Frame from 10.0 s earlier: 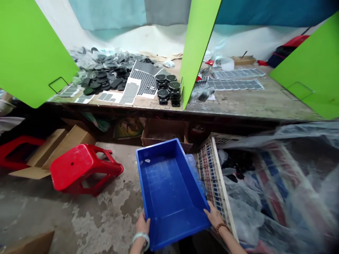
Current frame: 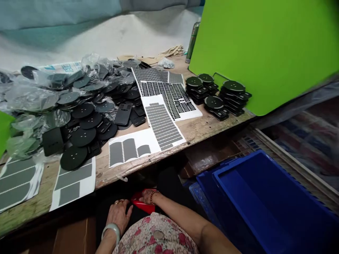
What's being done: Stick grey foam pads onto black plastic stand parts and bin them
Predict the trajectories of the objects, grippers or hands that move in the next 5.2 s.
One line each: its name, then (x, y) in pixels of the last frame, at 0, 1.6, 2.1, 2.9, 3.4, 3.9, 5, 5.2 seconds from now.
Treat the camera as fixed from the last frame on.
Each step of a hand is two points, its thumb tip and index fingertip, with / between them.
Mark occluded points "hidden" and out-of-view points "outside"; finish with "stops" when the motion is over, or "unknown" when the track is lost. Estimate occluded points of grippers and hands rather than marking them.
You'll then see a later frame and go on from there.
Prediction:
blue plastic bin: (278, 208) (287, 246) (302, 227) (302, 227) (302, 227) (302, 227) (281, 252) (270, 244)
short stack of black stand parts: (216, 107) (216, 107) (216, 107) (212, 106) (217, 111) (235, 120) (226, 185) (227, 182)
left hand: (129, 205)/(127, 204) (167, 211)/(169, 204) (198, 129)/(195, 128) (209, 101)/(204, 103) (212, 105)/(207, 107) unknown

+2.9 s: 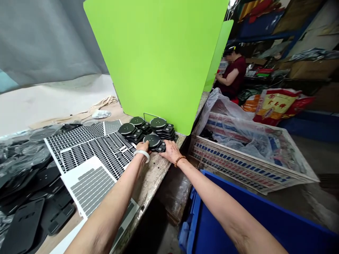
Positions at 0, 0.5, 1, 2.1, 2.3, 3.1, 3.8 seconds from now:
blue plastic bin: (249, 222) (249, 222) (249, 222) outside outside (237, 211) (237, 211)
short stack of black stand parts: (154, 143) (159, 146) (173, 154) (209, 207) (209, 202) stops
right hand: (160, 153)/(162, 142) (161, 157)/(165, 144) (181, 159)/(179, 153) (211, 202)/(211, 202) (209, 194)/(208, 194) (221, 193)/(224, 192) (146, 133)/(148, 136)

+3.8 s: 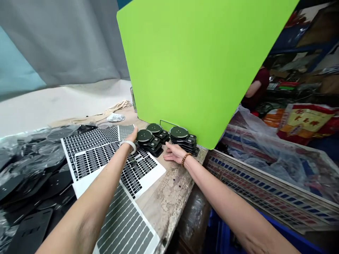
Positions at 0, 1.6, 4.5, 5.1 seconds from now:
stack of black stand parts: hidden (145, 130) outside outside

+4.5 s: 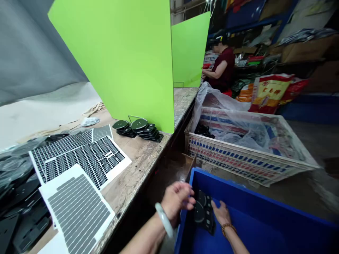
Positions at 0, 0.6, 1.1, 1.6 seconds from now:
left hand: (192, 185)/(189, 187) (133, 117)/(138, 126) (136, 121)/(141, 127) (134, 125)/(140, 129)
right hand: (210, 195)/(214, 195) (167, 130)/(168, 134) (164, 130)/(163, 130) (161, 136)/(159, 134)

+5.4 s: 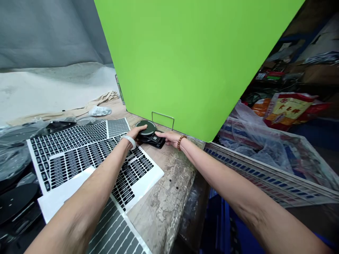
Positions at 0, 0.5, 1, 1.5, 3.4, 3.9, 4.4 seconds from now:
blue plastic bin: (249, 233) (249, 233) (249, 233) (249, 233) outside (225, 219) (225, 219)
stack of black stand parts: (149, 133) (158, 138) (332, 251) outside outside outside outside
left hand: (149, 125)/(147, 127) (155, 129)/(154, 126) (272, 202)/(246, 187) outside outside outside unknown
right hand: (155, 134)/(159, 136) (160, 141)/(166, 134) (290, 231)/(258, 206) outside outside unknown

